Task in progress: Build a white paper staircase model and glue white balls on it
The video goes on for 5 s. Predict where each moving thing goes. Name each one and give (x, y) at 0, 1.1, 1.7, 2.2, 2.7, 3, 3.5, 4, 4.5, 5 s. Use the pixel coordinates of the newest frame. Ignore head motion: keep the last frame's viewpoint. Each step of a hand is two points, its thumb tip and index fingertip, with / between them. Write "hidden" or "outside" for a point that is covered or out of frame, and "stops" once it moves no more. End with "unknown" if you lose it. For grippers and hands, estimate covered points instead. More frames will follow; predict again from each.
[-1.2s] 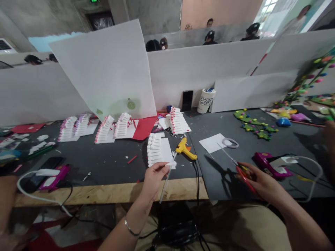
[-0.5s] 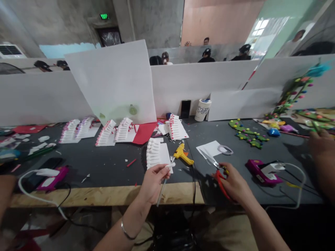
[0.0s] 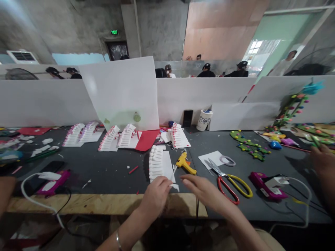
scissors with red and yellow handles: (224, 178) (224, 178) (224, 178) (224, 178) (224, 178) (224, 178) (226, 179) (237, 210) (215, 213) (222, 214)
small folded white paper strip: (175, 187) (169, 202) (166, 197) (164, 199) (164, 194) (162, 184) (160, 182) (181, 176) (195, 181) (203, 184)
left hand: (169, 185)/(174, 187) (169, 201)/(173, 204) (165, 201)/(169, 201) (161, 204)/(162, 205) (166, 192)/(167, 196) (163, 181)/(162, 184) (161, 181)/(159, 183) (180, 176)/(179, 179) (192, 181)/(192, 184) (200, 183)/(202, 184)
right hand: (187, 180)/(182, 182) (169, 201)/(175, 216) (164, 200)/(169, 210) (162, 199)/(172, 212) (162, 191)/(167, 207) (213, 182)/(213, 182) (229, 184)/(234, 186) (229, 222)/(225, 202) (205, 219)/(203, 203) (215, 223)/(212, 217)

